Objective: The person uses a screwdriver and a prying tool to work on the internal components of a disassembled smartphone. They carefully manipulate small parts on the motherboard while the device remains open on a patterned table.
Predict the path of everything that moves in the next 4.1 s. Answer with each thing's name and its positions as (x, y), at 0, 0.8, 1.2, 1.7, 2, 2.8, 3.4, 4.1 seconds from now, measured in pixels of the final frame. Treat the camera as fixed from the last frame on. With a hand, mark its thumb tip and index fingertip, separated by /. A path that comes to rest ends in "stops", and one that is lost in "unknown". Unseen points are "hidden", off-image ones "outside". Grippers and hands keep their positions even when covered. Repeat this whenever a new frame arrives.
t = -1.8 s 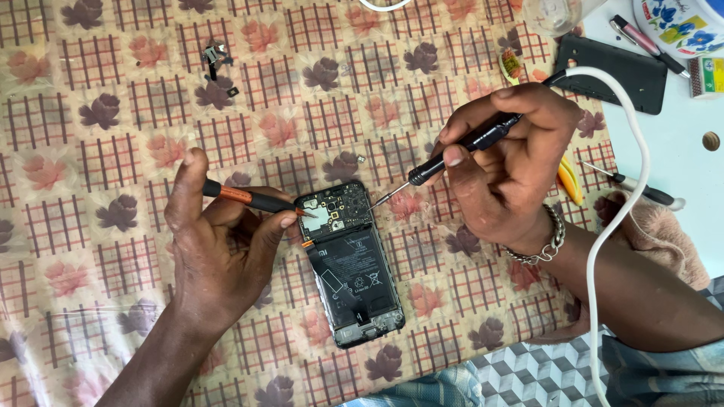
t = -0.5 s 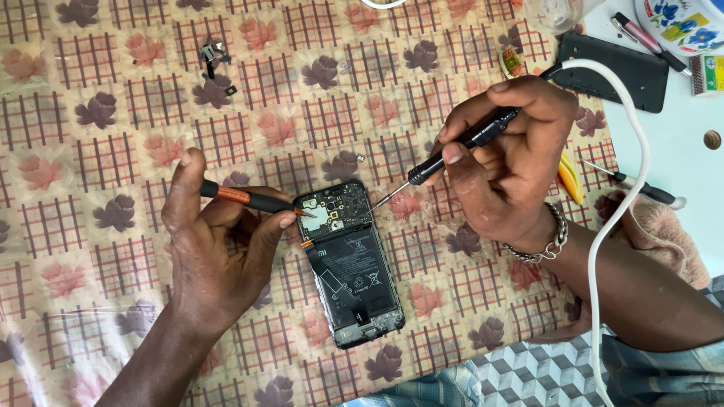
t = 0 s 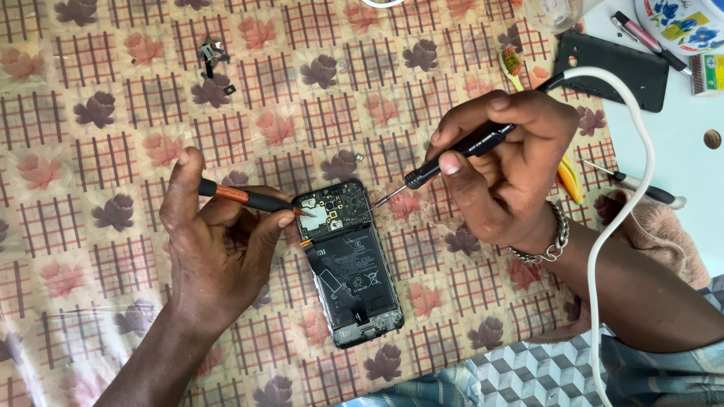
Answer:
black soldering iron with white cord: (459, 150) (454, 127) stops
left hand: (279, 214)/(189, 151) (281, 215)/(191, 153) (282, 218)/(191, 155) (282, 218)/(193, 158) (283, 219)/(197, 159) (284, 218)/(200, 161) (283, 218)/(198, 163) (282, 220)/(195, 165)
right hand: (455, 152)/(497, 112) (445, 124)/(488, 69) (447, 116)/(485, 67) (450, 116)/(485, 68) (449, 116)/(485, 65) (453, 117)/(493, 66) stops

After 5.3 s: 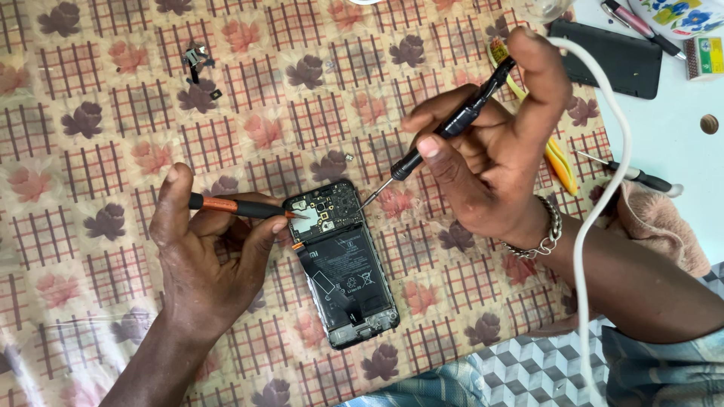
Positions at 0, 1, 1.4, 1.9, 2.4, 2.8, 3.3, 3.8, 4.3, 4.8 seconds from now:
orange and black precision screwdriver: (242, 208) (244, 210) (246, 224) (245, 229) (251, 221) (253, 224) (247, 222) (238, 232) (252, 228) (245, 220)
black soldering iron with white cord: (446, 130) (454, 152) (448, 148) (443, 141) (440, 149) (444, 164) (448, 161) (445, 144) (441, 150) (442, 154)
left hand: (274, 221)/(182, 171) (274, 221)/(174, 164) (279, 227)/(184, 191) (282, 237)/(183, 211) (284, 232)/(196, 188) (279, 231)/(199, 195) (267, 226)/(199, 191) (260, 240)/(180, 211) (274, 233)/(207, 194) (268, 229)/(197, 184)
right hand: (426, 131)/(521, 37) (409, 181)/(466, 134) (420, 150)/(453, 113) (424, 144)/(452, 105) (423, 153)/(459, 114) (421, 172)/(455, 133) (424, 172)/(452, 135) (423, 148)/(456, 104) (419, 154)/(453, 108) (419, 160)/(455, 127)

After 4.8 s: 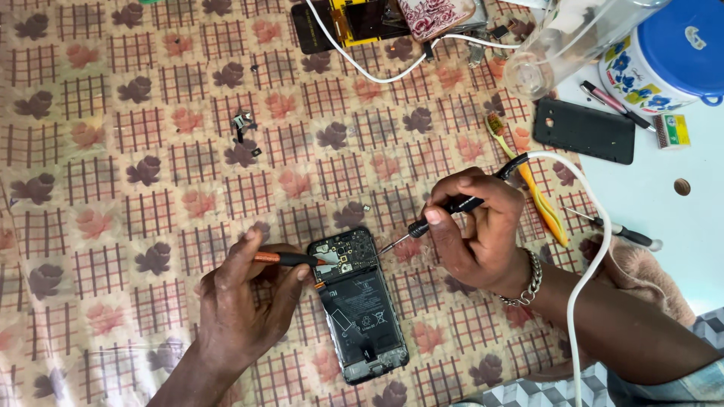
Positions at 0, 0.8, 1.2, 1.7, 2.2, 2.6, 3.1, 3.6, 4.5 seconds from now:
orange and black precision screwdriver: (284, 259) (311, 253) (312, 260) (309, 254) (306, 259) (310, 255) (308, 254) (305, 252) (303, 246)
black soldering iron with white cord: (452, 207) (449, 227) (461, 207) (419, 181) (409, 193) (411, 191) stops
left hand: (300, 267)/(250, 228) (319, 267)/(274, 244) (327, 271)/(287, 248) (317, 266)/(270, 230) (324, 270)/(277, 239) (321, 271)/(276, 236) (315, 271)/(270, 237) (314, 271)/(266, 234) (315, 260)/(260, 224)
right hand: (433, 210)/(464, 186) (411, 241)/(489, 219) (424, 217)/(507, 172) (414, 186)/(464, 118) (399, 206)/(449, 133) stops

